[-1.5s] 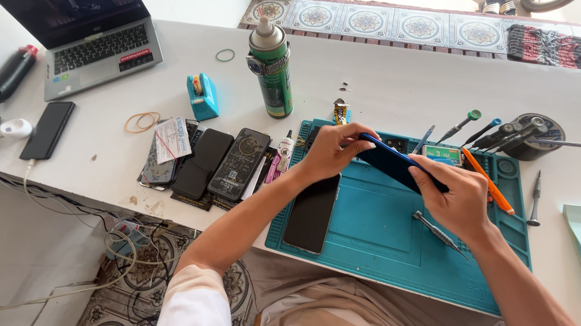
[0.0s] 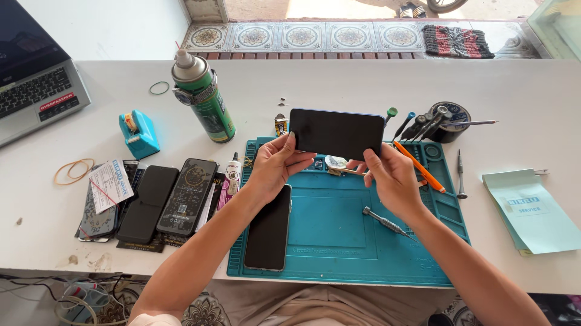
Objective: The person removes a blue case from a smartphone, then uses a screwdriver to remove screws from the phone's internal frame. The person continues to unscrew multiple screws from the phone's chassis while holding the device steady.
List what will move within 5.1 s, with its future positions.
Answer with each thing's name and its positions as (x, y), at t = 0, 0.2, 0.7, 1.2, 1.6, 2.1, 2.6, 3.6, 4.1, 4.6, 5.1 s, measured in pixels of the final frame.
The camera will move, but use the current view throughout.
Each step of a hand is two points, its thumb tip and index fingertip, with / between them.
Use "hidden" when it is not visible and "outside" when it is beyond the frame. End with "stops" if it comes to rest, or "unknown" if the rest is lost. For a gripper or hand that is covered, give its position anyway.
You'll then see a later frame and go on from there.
dark blue-edged smartphone: (336, 134) (338, 132) (340, 134) (354, 142) (348, 187) (335, 169) (324, 179) (332, 190) (326, 177) (328, 182) (329, 185)
left hand: (291, 135)/(306, 135) (292, 137)/(302, 141) (299, 140)/(302, 154) (318, 160)/(314, 170) (324, 171)/(331, 162) (315, 162)/(320, 156) (315, 176)/(308, 142) (325, 189)/(322, 176) (318, 163)/(319, 154) (326, 182)/(327, 168) (326, 178)/(328, 167)
right hand: (367, 151)/(355, 153) (373, 146)/(364, 163) (375, 148)/(364, 161) (396, 144)/(389, 167) (364, 172)/(367, 176) (343, 173)/(349, 175) (332, 194)/(330, 181) (331, 196)/(332, 185) (337, 187)/(334, 178) (340, 190)/(350, 195) (339, 188)/(343, 189)

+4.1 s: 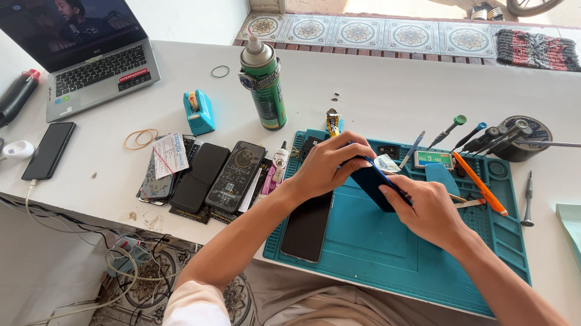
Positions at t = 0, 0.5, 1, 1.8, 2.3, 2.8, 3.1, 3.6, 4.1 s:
dark blue-edged smartphone: (374, 179) (375, 185) (376, 187) (393, 188) (396, 192) (383, 185) (384, 191) (371, 182) (377, 180)
left hand: (369, 164)/(372, 155) (374, 184)/(377, 170) (374, 180)/(378, 170) (381, 190)/(392, 172) (377, 187)/(388, 178) (375, 189)/(385, 178) (377, 192)/(383, 185) (365, 161)/(377, 156) (363, 161)/(375, 173)
right hand: (384, 191)/(381, 181) (386, 194)/(395, 201) (386, 192)/(389, 193) (399, 184)/(400, 174) (394, 189)/(397, 178) (393, 192)/(399, 181) (386, 201)/(392, 190) (393, 188)/(398, 183) (387, 193)/(412, 210)

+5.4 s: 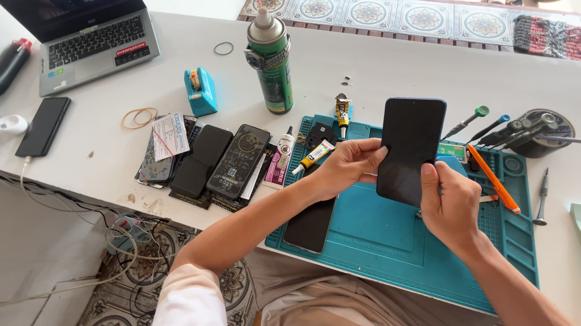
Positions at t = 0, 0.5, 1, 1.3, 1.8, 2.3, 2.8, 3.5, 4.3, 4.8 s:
dark blue-edged smartphone: (410, 151) (412, 153) (395, 177) (394, 172) (400, 166) (390, 170) (383, 177) (352, 207) (323, 196) (312, 197)
silver-framed smartphone: (310, 214) (310, 214) (310, 214) (310, 214) (310, 214) (310, 214) (321, 212) (356, 137) (364, 139) (365, 139)
yellow and white glue tube: (314, 156) (314, 156) (314, 156) (314, 156) (307, 148) (299, 140) (296, 150) stops
left hand: (383, 151)/(388, 160) (386, 168)/(392, 160) (388, 186)/(381, 170) (379, 147)/(373, 154) (366, 136)/(334, 157) (337, 213)/(322, 158) (349, 197)/(336, 172) (326, 96)/(329, 111) (334, 100)/(342, 115) (332, 96)/(343, 111)
right hand: (424, 164)/(435, 188) (396, 184)/(431, 135) (390, 204)/(392, 153) (379, 202)/(405, 149) (392, 200)/(426, 146) (389, 206)/(413, 148) (383, 212)/(404, 155) (363, 234)/(367, 172) (338, 247)/(338, 199) (330, 239)/(338, 192)

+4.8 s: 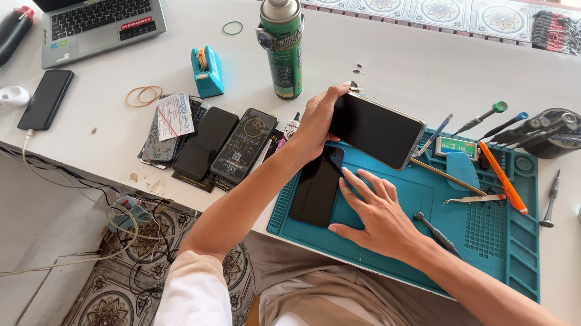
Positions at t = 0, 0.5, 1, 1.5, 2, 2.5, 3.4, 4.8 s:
silver-framed smartphone: (376, 129) (368, 150) (368, 159) (370, 160) (371, 164) (369, 167) (380, 136) (380, 146)
left hand: (344, 83)/(354, 100) (368, 105)/(344, 116) (385, 127)/(359, 123) (385, 129)/(359, 124) (386, 132)/(362, 129) (382, 129)/(360, 129) (398, 153)/(360, 118) (386, 141)/(381, 144)
right hand: (331, 229)/(343, 183) (418, 171)/(429, 154) (399, 190)/(393, 173) (390, 202)/(391, 180) (396, 207)/(390, 189) (396, 211)/(385, 190) (402, 185)/(401, 158) (397, 192)/(402, 158)

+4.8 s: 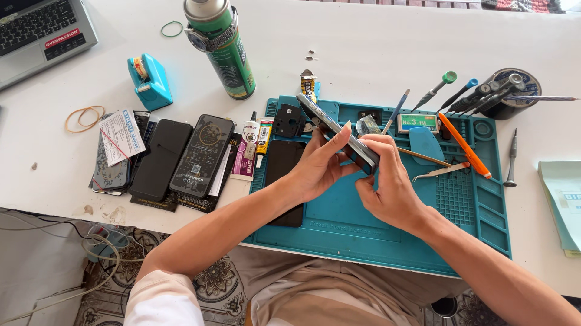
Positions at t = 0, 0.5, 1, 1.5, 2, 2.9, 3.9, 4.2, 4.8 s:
silver-framed smartphone: (338, 135) (342, 133) (343, 132) (342, 133) (339, 131) (339, 154) (343, 173) (342, 164) (343, 165)
light blue phone back case: (342, 131) (347, 128) (348, 127) (346, 127) (342, 127) (348, 138) (354, 150) (358, 143) (378, 145)
left hand: (345, 127)/(342, 131) (352, 127)/(348, 127) (353, 133)/(349, 126) (361, 150)/(356, 135) (356, 150)/(350, 125) (353, 182)/(363, 113) (364, 164)/(369, 149) (362, 150)/(367, 140) (362, 153)/(366, 150)
right hand: (365, 176)/(364, 143) (364, 179)/(366, 144) (368, 176)/(366, 145) (375, 171)/(361, 138) (376, 170)/(358, 136) (364, 185)/(368, 131) (363, 193)/(369, 144) (372, 182)/(371, 136) (410, 141)/(382, 134)

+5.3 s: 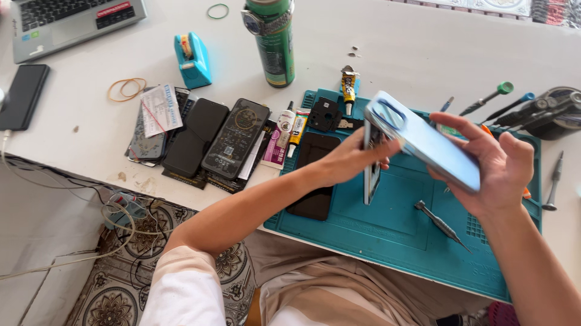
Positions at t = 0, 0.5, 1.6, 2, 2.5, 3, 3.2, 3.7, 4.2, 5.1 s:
silver-framed smartphone: (372, 161) (369, 157) (319, 111) (324, 111) (352, 133) (359, 142) (360, 141) (358, 141) (351, 129) (355, 130)
light blue phone back case: (423, 141) (426, 124) (394, 137) (322, 196) (315, 192) stops
gray metal precision screwdriver: (441, 225) (441, 225) (441, 225) (441, 225) (441, 225) (441, 225) (441, 225) (424, 186) (425, 173) (414, 168)
left hand: (396, 146)/(394, 147) (359, 102)/(389, 153) (271, 58)/(352, 91) (279, 56)/(363, 89) (328, 77)/(391, 99) (343, 88)/(399, 114) (346, 89)/(398, 112) (339, 92)/(393, 109) (317, 80)/(372, 93) (328, 84)/(372, 95)
right hand: (503, 136)/(434, 123) (436, 145)/(443, 129) (413, 159)/(415, 148) (349, 229)/(332, 200) (346, 223)/(344, 193) (436, 152)/(446, 153) (420, 168)/(441, 171) (417, 186)/(416, 182) (414, 183)/(420, 171) (404, 177)/(407, 160)

